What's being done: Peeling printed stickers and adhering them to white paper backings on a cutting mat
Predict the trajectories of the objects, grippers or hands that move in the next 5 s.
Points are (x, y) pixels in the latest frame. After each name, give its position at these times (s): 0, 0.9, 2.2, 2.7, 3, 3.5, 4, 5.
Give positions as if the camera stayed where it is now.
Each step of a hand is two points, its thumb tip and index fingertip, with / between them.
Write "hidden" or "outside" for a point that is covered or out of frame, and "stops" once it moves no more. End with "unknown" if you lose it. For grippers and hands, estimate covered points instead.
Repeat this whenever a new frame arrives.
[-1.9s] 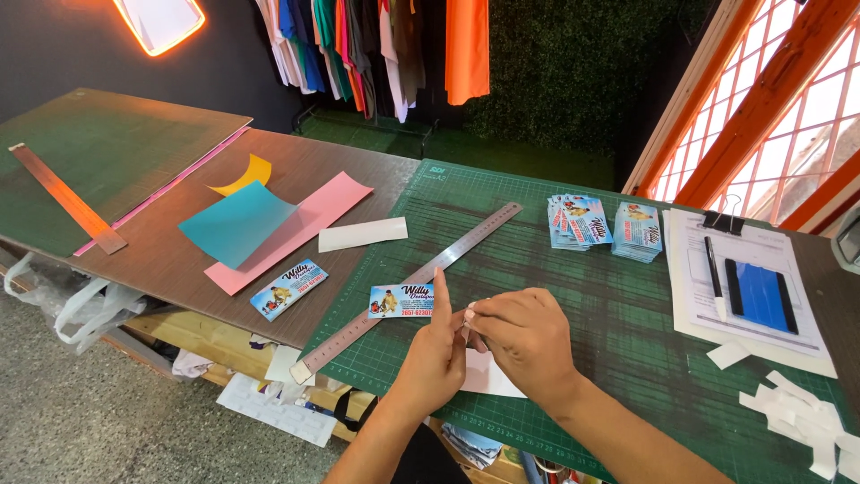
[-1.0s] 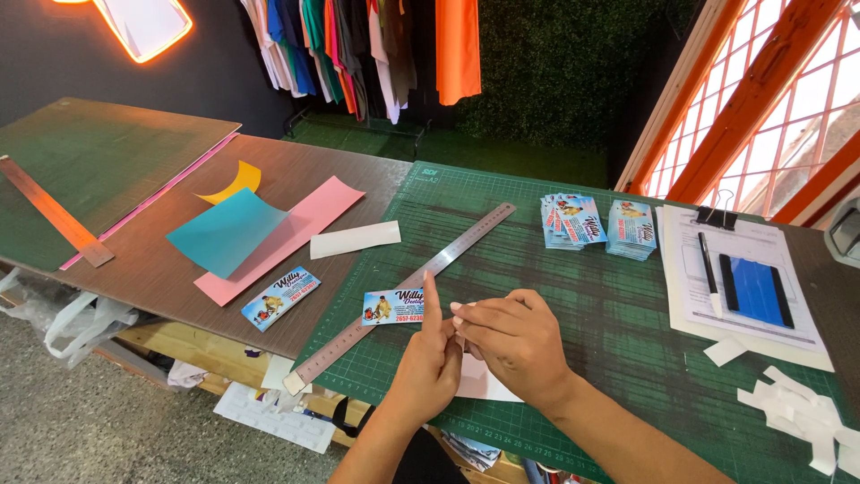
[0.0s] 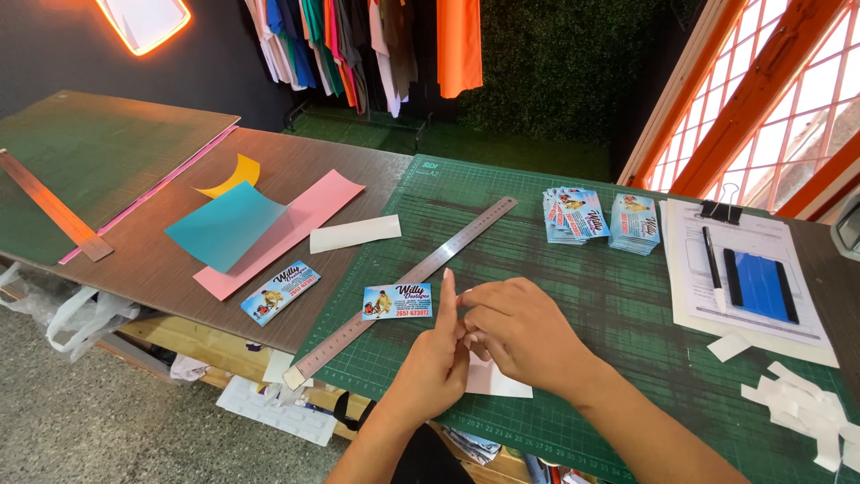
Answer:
printed business card: (494, 379) (494, 379) (485, 364) (483, 365) (483, 363) (485, 360) (484, 363) (543, 307)
black magnetic strip: (465, 336) hidden (484, 366) (482, 365) (485, 366) (486, 364) (483, 364) hidden
left hand: (466, 349)/(446, 275) (463, 346)/(450, 296) (489, 470)/(475, 388) (488, 473)/(476, 387) (486, 475)/(479, 390) (479, 476)/(476, 393) (476, 472)/(474, 394) (474, 366)/(464, 323)

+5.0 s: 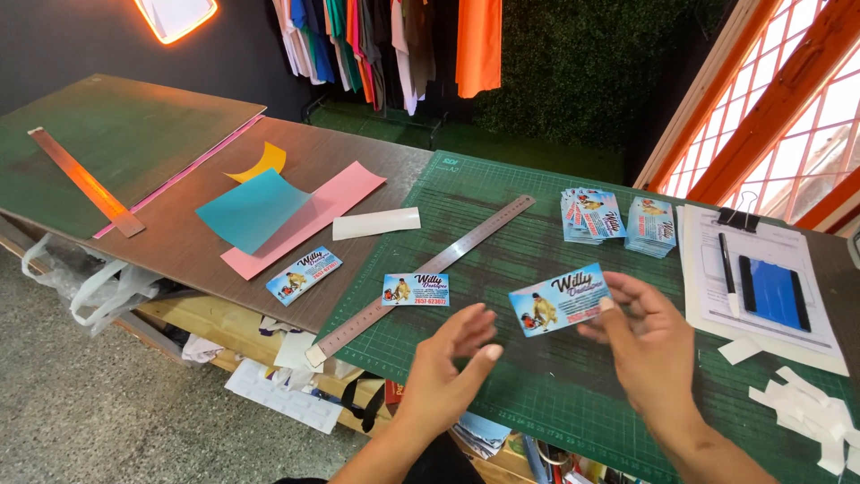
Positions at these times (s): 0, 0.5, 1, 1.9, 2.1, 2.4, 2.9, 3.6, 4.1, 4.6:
printed business card: (560, 298) (578, 282) (594, 205) hidden hidden hidden hidden hidden hidden hidden
printed business card: (415, 289) (415, 289) (440, 297) (470, 326) (492, 363) (494, 357) (501, 346) stops
white-backed magnetic sheet: (376, 223) (376, 223) (376, 223) (376, 223) (376, 223) (382, 220) (389, 205) (425, 313) (411, 217) (366, 249)
black magnetic strip: hidden hidden hidden hidden hidden hidden hidden (527, 344) (504, 388) (507, 331)
left hand: (493, 349)/(483, 309) (496, 333)/(496, 295) (427, 315)/(438, 288) (474, 348)/(462, 294) (409, 340)/(421, 285) (369, 237)/(372, 216) (379, 217)/(385, 221) (518, 344)/(512, 338) (397, 225)/(410, 225) (456, 257)/(461, 266)
right hand: (601, 308)/(600, 281) (619, 303)/(598, 290) (599, 213)/(606, 180) (473, 315)/(473, 310) (508, 329)/(508, 327) (495, 323)/(502, 293) (509, 303)/(513, 282) (526, 346)/(531, 357) (502, 394)/(526, 407) (516, 338)/(522, 335)

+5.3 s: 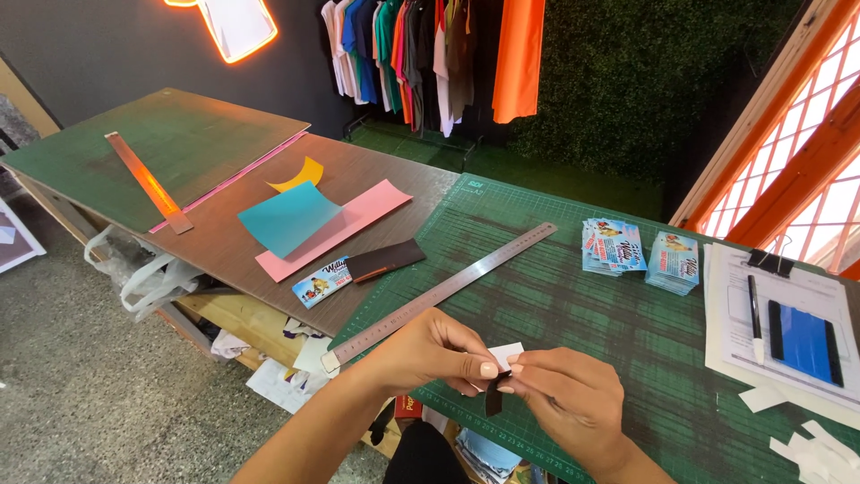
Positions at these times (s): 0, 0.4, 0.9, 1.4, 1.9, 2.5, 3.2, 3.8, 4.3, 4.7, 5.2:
black magnetic strip: (494, 394) (494, 392) (493, 392) (504, 384) (507, 366) (518, 386) (523, 391) (521, 394) (517, 382) (472, 343) (521, 386)
white backing paper strip: hidden hidden hidden hidden hidden hidden hidden hidden (521, 399) (823, 434) hidden
left hand: (495, 367)/(500, 369) (495, 365)/(498, 369) (494, 366)/(499, 370) (506, 368)/(506, 366) (507, 370)/(504, 360) (519, 381)/(514, 363) (522, 385)/(475, 321) (519, 389)/(480, 323) (505, 369)/(491, 321) (454, 339)/(465, 331) (497, 381)/(509, 383)
right hand: (503, 378)/(515, 374) (504, 379)/(514, 374) (504, 381)/(513, 374) (518, 367)/(521, 366) (517, 366)/(513, 360) (536, 366)/(519, 364) (535, 379)/(522, 373) (531, 384)/(519, 378) (544, 395)/(536, 395) (764, 420)/(758, 385) (525, 370)/(521, 363)

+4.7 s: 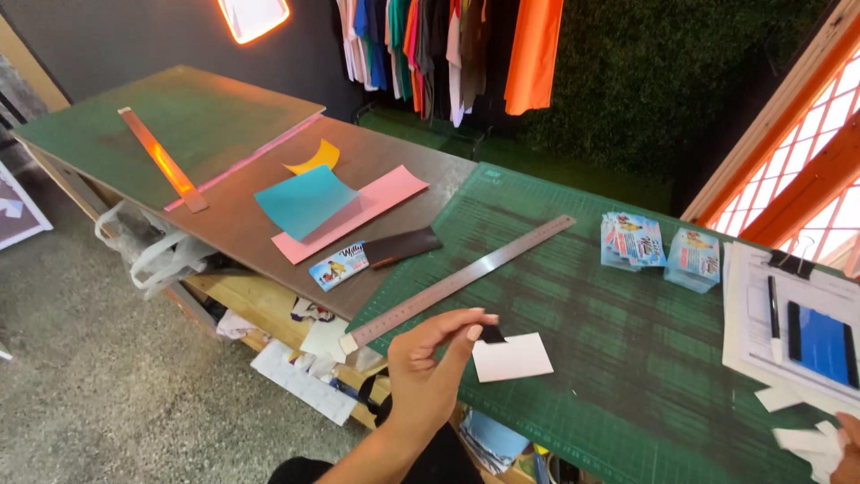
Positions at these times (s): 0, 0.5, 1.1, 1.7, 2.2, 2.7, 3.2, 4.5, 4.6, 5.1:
printed business card: (512, 358) (512, 358) (495, 358) (498, 357) (495, 359) (499, 358) (477, 404) (631, 229) (632, 243) (622, 243)
black magnetic strip: (492, 333) (538, 378) (500, 363) (499, 361) (496, 360) (501, 358) hidden hidden hidden hidden
left hand: (474, 328)/(485, 321) (516, 372)/(529, 374) (486, 434)/(490, 389) (483, 426)/(488, 388) (490, 426)/(489, 388) (491, 426)/(490, 388) (452, 396)/(464, 405) (527, 326)/(534, 320) (525, 323)/(534, 319) (517, 326)/(530, 324)
right hand: (774, 423)/(769, 388) (540, 363)/(535, 355) (501, 346)/(513, 337) (500, 346)/(516, 336) (498, 352)/(512, 344) (517, 335)/(549, 322) (491, 400)/(484, 398) (649, 219)/(616, 225) (627, 204)/(642, 198) (593, 247)/(661, 210)

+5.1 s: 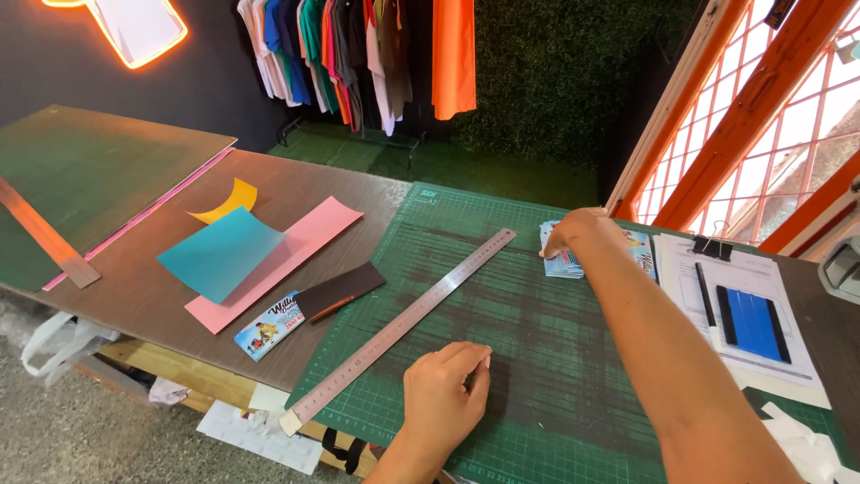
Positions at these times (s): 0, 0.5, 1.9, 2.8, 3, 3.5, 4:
printed business card: (270, 327) (270, 327) (259, 324) (480, 397) (496, 390) (488, 425) (488, 425)
white-backed magnetic sheet: (339, 292) (339, 292) (339, 292) (339, 292) (341, 294) (418, 349) (455, 408)
left hand: (475, 363)/(488, 359) (480, 360)/(488, 359) (274, 336)/(252, 322) (304, 367)/(299, 337) (324, 330)/(312, 301) (374, 363)/(391, 353) (420, 426)/(438, 419)
right hand: (537, 256)/(595, 210) (532, 234)/(599, 204) (416, 419)/(406, 395) (495, 381)/(492, 367) (509, 382)/(505, 358) (491, 375)/(483, 323) (490, 403)/(487, 345)

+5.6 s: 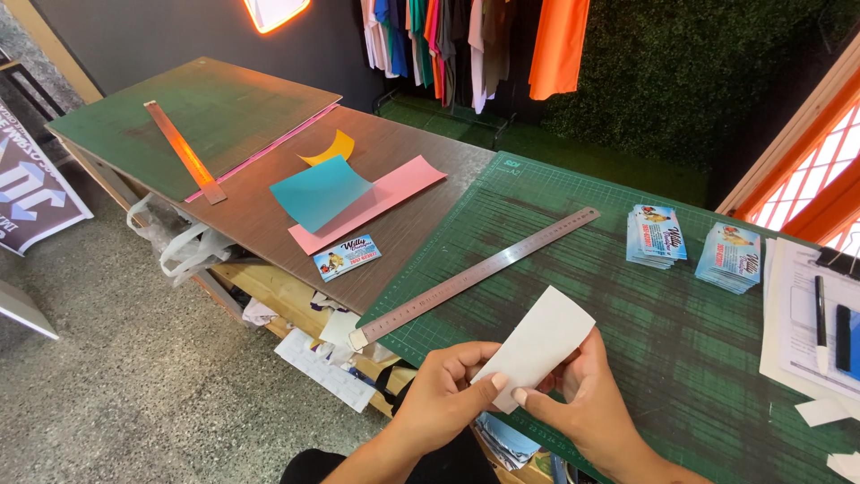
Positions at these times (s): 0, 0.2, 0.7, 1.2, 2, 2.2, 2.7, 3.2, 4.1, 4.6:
printed business card: (552, 350) (552, 350) (552, 350) (552, 350) (552, 350) (552, 350) (552, 350) (552, 350) (541, 385) (579, 381)
white-backed magnetic sheet: (533, 348) (537, 354) (528, 413) (522, 414) (513, 414) (506, 434) (488, 421) (512, 480) (459, 317) (444, 318)
black magnetic strip: hidden hidden hidden hidden hidden hidden hidden (563, 480) (566, 371) (661, 352)
small white-backed magnet square: hidden hidden hidden (419, 215) (402, 226) stops
white backing paper strip: hidden hidden hidden hidden hidden (523, 408) (639, 351) hidden hidden hidden
left hand: (506, 376)/(521, 357) (500, 374)/(516, 366) (512, 398)/(505, 414) (421, 205)/(422, 207) (536, 395)/(534, 399) (528, 418)/(528, 422) (503, 402)/(499, 404) (537, 430)/(541, 450) (457, 300)/(462, 280) (552, 393)/(565, 362)
right hand: (517, 389)/(552, 316) (532, 379)/(571, 306) (524, 412)/(536, 416) unknown

